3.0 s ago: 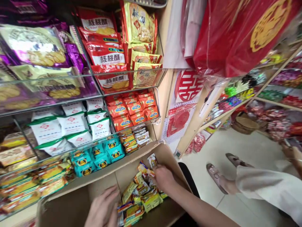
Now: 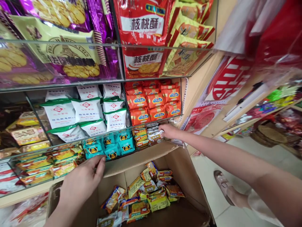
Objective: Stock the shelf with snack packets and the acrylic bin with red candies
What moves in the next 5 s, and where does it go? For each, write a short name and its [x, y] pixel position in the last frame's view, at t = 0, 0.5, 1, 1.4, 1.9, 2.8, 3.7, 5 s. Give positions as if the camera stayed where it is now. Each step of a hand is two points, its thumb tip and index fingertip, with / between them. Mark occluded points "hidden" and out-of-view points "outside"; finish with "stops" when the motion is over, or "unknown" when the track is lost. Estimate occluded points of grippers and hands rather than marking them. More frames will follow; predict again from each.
cardboard box: [130, 195] [131, 190] [130, 191] [132, 204] [129, 208] [123, 208] stops
blue-edged orange cracker packet: hidden hidden hidden hidden hidden [162, 207] [162, 203] [190, 184]
left hand: [106, 160]/[104, 161] [104, 157]/[104, 160] [105, 157]/[104, 161] [108, 158]/[105, 162] [110, 160]/[107, 159] [148, 203]/[150, 180] [170, 214]/[166, 201] [190, 194]/[183, 188]
right hand: [162, 135]/[159, 131] [159, 134]/[156, 130] [158, 135]/[155, 127] [162, 128]/[161, 127] [167, 183]/[163, 179] [163, 209]/[156, 202] [168, 211]/[166, 195] [191, 196]/[186, 183]

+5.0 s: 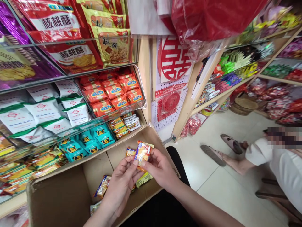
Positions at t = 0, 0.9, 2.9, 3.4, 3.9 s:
cardboard box: [97, 184] [105, 193] [99, 170] [97, 171] [101, 177]
blue-edged orange cracker packet: [143, 154] [147, 129] hidden hidden hidden
left hand: [140, 161]/[139, 158] [97, 165]/[94, 161] [91, 167]/[93, 160] [92, 166]/[93, 159] [91, 165]/[92, 158]
right hand: [142, 162]/[142, 155] [152, 135]/[153, 126] unknown

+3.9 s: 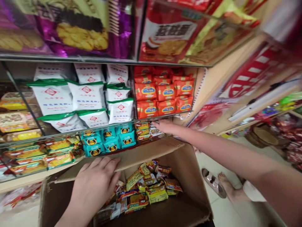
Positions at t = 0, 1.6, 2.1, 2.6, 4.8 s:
cardboard box: [130, 191] [158, 190] [158, 190] [167, 180] [126, 194]
blue-edged orange cracker packet: hidden [181, 205] [214, 154] [179, 122] hidden
left hand: [118, 170]/[119, 160] [179, 199]/[164, 178] unknown
right hand: [154, 126]/[158, 123] [195, 214]/[190, 187] [221, 172]/[218, 162] [187, 126]/[182, 126] [159, 123]/[159, 126]

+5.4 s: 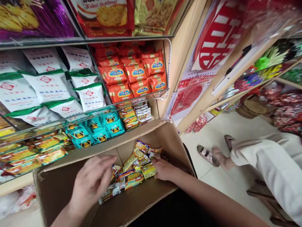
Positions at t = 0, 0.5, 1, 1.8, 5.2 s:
cardboard box: [118, 180] [118, 180] [118, 180] [118, 180] [123, 176]
green and yellow biscuit packet: hidden [147, 165] [144, 171] [156, 118] hidden
left hand: [110, 168]/[117, 161] [133, 175]/[133, 171] [140, 178]/[135, 161] [97, 158]/[98, 144] [85, 147]/[92, 146]
right hand: [156, 174]/[152, 161] [155, 165]/[152, 165] [153, 176]/[151, 157] [160, 123]/[158, 116] [122, 112]/[122, 112]

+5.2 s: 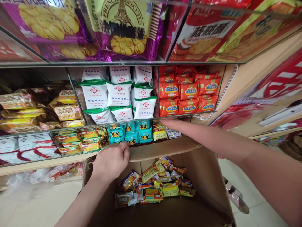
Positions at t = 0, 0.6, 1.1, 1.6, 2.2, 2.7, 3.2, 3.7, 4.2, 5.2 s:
cardboard box: [156, 188] [156, 188] [155, 189] [155, 187] [155, 188] [154, 188] [154, 187] [154, 188] [151, 189] [150, 192]
left hand: [126, 147]/[129, 146] [127, 147]/[129, 146] [127, 147]/[129, 146] [127, 146]/[129, 145] [127, 146]/[129, 145] [128, 146]/[129, 145] [127, 146]/[129, 145] [127, 146]/[129, 145] [128, 146]/[129, 145] [189, 193]/[183, 180]
right hand: [156, 118]/[154, 118] [162, 134]/[161, 131] [164, 135]/[163, 131] [161, 122]/[157, 121] [166, 129]/[165, 125] [173, 127]/[170, 123] [175, 129]/[170, 128] [173, 131]/[170, 125] [174, 180]/[174, 183] [198, 204]/[190, 189]

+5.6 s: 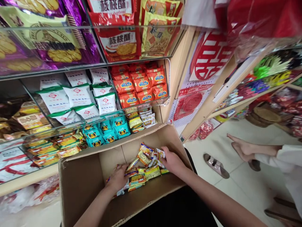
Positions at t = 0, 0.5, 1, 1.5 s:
green-edged orange biscuit packet: [133, 165] [128, 161] [130, 164] [145, 159]
left hand: [129, 173]/[130, 165] [128, 164]/[126, 161] [129, 166]/[130, 163] [144, 168]/[144, 160]
right hand: [162, 157]/[161, 149] [162, 160]/[160, 155] [151, 170]/[151, 170] [158, 160]/[152, 155]

